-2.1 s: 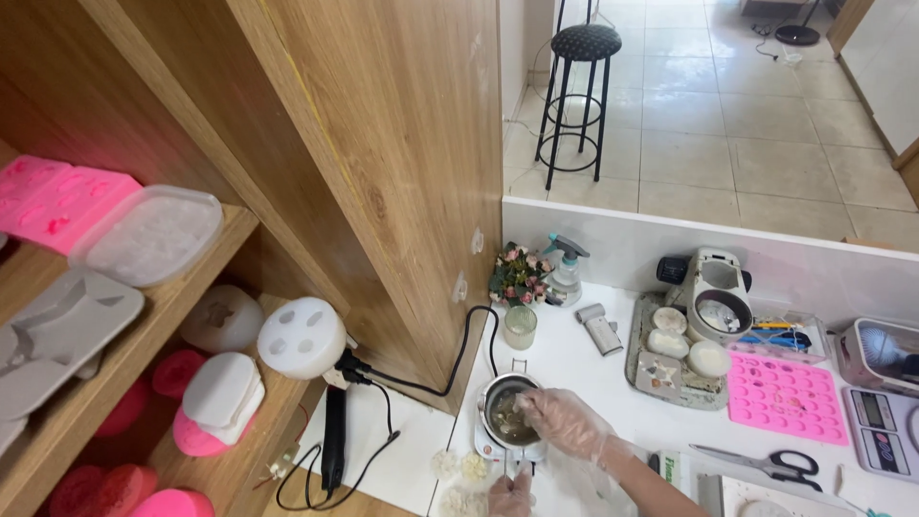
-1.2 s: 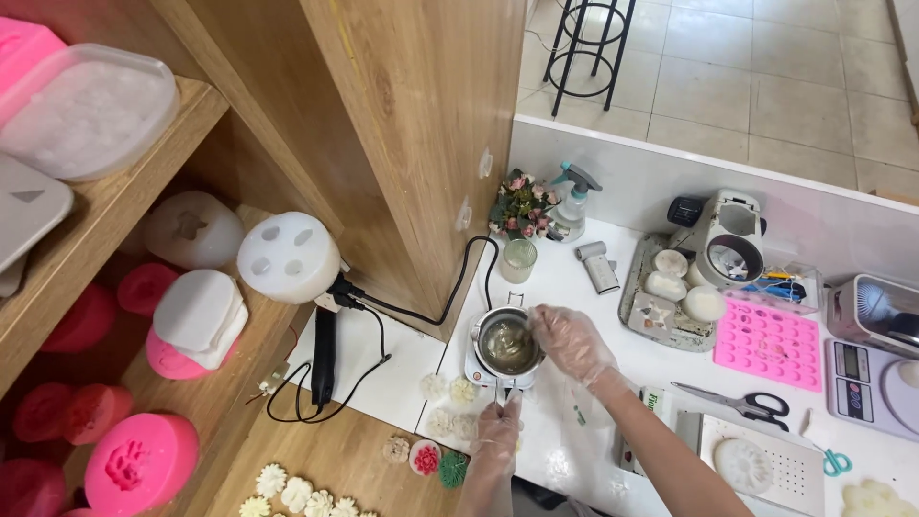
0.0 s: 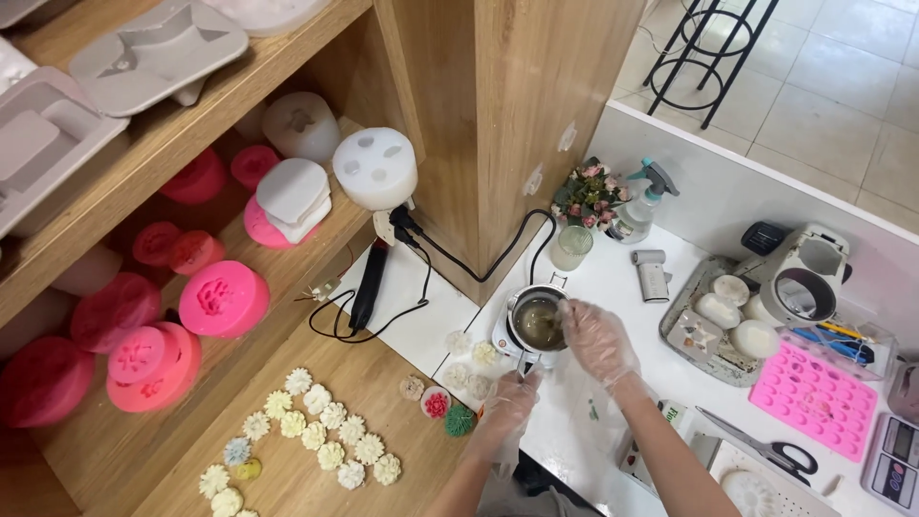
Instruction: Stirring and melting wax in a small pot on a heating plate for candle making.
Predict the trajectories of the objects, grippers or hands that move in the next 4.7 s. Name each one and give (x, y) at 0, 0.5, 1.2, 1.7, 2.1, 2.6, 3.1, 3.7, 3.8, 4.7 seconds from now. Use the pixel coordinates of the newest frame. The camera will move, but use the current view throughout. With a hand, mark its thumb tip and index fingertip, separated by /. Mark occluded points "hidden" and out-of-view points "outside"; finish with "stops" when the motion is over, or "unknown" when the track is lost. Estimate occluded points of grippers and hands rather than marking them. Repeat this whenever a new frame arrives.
small gold metal spoon: (554, 316) (575, 331) (602, 332) (612, 317) (600, 329) (602, 332) (601, 328) (605, 330) (605, 332) (608, 316)
left hand: (539, 369)/(530, 392) (552, 396)/(541, 414) (559, 384)/(548, 398) (559, 385)/(549, 399) (555, 391)/(547, 402) (557, 388)/(550, 399) (554, 391)/(545, 401) (555, 386)/(549, 397) (556, 384)/(549, 396) (552, 388)/(541, 400)
right hand: (561, 306)/(562, 314) (592, 318)/(583, 327) (616, 323)/(603, 340) (624, 312)/(608, 326) (614, 323)/(599, 333) (627, 330)/(615, 337) (618, 327)/(607, 333) (625, 327)/(613, 338) (628, 329)/(618, 334) (623, 314)/(616, 322)

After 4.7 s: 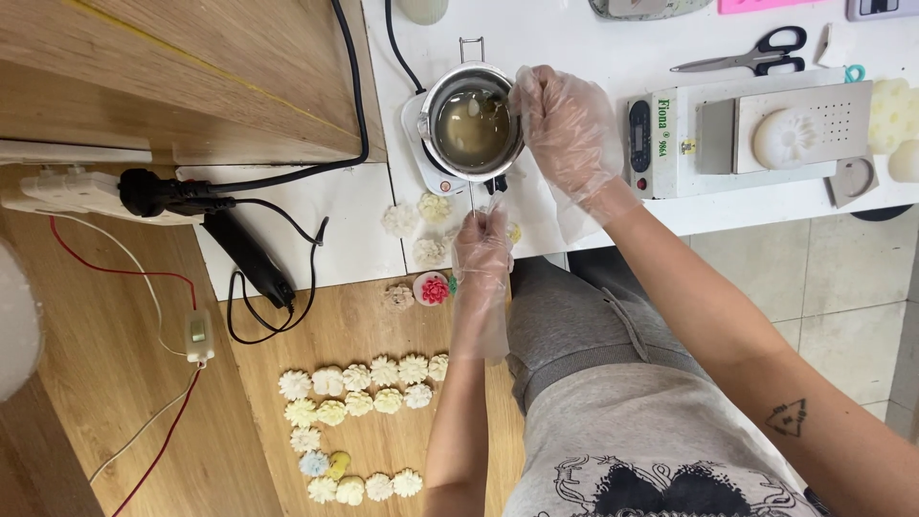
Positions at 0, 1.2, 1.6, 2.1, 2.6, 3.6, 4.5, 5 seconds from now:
small gold metal spoon: (510, 99) (510, 103) (502, 103) (504, 109) (515, 142) (516, 149) (503, 144) (517, 132)
left hand: (502, 207)/(501, 227) (505, 208)/(502, 229) (507, 204)/(503, 230) (505, 207)/(504, 233) (500, 209)/(499, 234) (496, 229)/(482, 242) (496, 233)/(481, 243) (470, 232)/(436, 237)
right hand: (526, 83)/(524, 99) (514, 99)/(527, 102) (500, 100)/(516, 107) (504, 106)/(522, 107) (522, 129)/(530, 133) (515, 127)/(518, 148) (528, 74)/(523, 111) (565, 61)/(551, 96)

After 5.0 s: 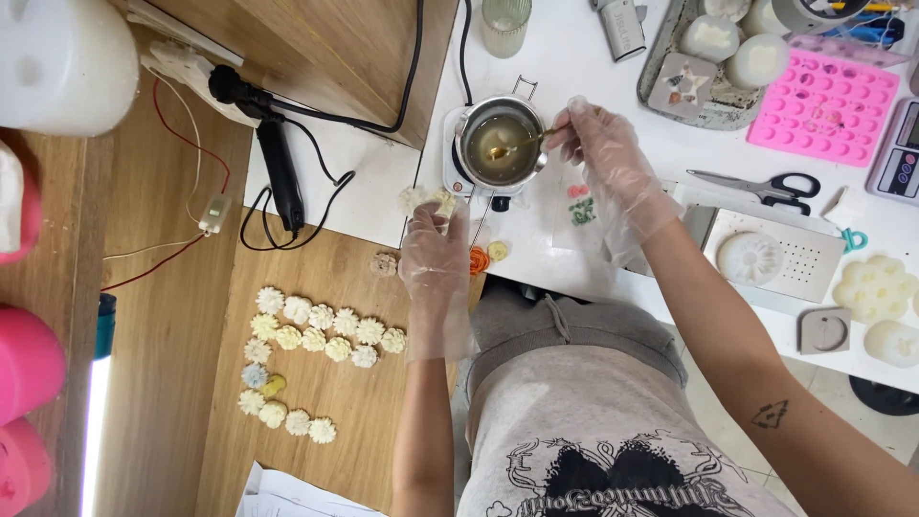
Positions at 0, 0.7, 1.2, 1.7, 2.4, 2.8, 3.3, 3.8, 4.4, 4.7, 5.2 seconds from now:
small gold metal spoon: (527, 142) (531, 137) (524, 133) (538, 128) (508, 144) (502, 149) (507, 140) (514, 142) (519, 143) (521, 143) (545, 139)
left hand: (464, 210)/(436, 209) (461, 211)/(438, 212) (461, 207)/(439, 204) (444, 161)/(416, 160) (441, 207)/(426, 197) (443, 204)/(428, 191) (452, 188)/(442, 171) (479, 184)/(467, 153) (480, 160)/(469, 157) (470, 151)/(457, 150) (476, 147)/(475, 132)
right hand: (578, 97)/(562, 124) (578, 109)/(555, 131) (576, 105)/(553, 128) (570, 109)/(553, 128) (536, 119)/(522, 135) (536, 124)/(521, 140) (551, 126)/(533, 135) (563, 130)/(538, 145) (567, 135)/(543, 148) (567, 134)/(543, 146) (591, 133)/(571, 140)

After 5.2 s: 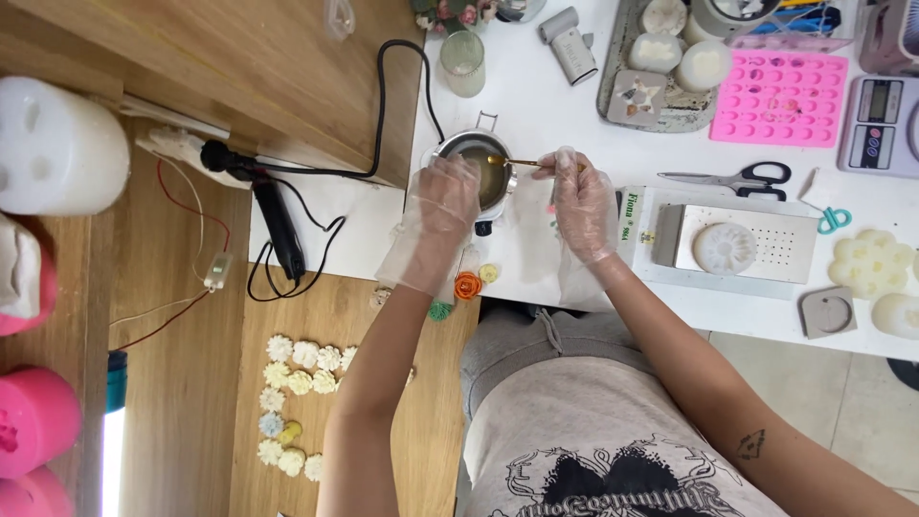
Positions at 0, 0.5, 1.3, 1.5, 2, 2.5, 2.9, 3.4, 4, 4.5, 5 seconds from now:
small gold metal spoon: (523, 162) (515, 178) (476, 183) stops
left hand: (460, 177)/(458, 164) (450, 158)/(450, 151) (728, 92)/(704, 95) (791, 120)/(781, 113) (787, 100)/(779, 97) (839, 81)/(811, 78) (748, 101)/(711, 111) (420, 196)/(421, 184) (380, 214)/(402, 204) (362, 205)/(423, 195) (343, 194)/(417, 187)
right hand: (561, 153)/(545, 162) (529, 164)/(521, 166) (767, 246)/(795, 200) outside outside outside (898, 222)/(916, 181) (512, 214)/(535, 169) (506, 212)/(528, 184) (502, 190)/(513, 191) (588, 192)/(605, 177)

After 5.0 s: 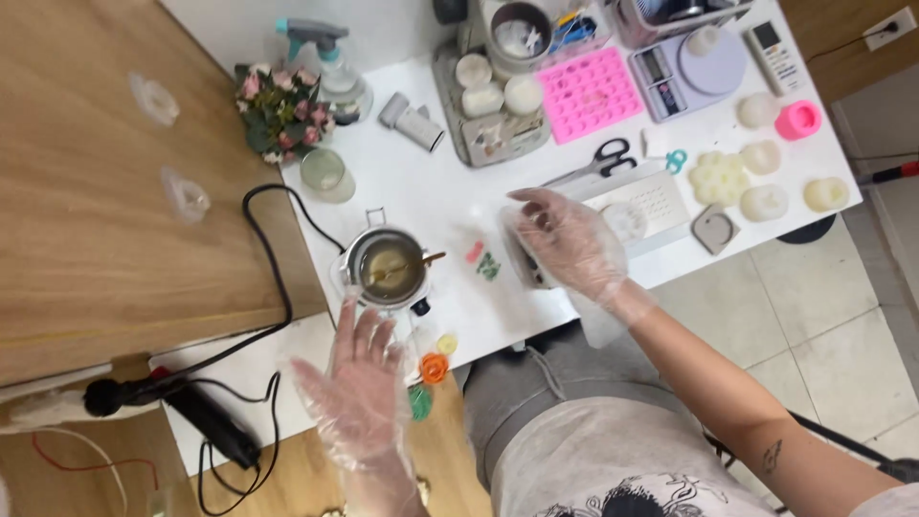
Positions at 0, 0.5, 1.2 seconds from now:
left hand: (290, 363)/(356, 302) (315, 407)/(357, 319) (597, 496)/(499, 370)
right hand: (512, 221)/(517, 198) (610, 96)/(609, 91) (530, 55)/(521, 27)

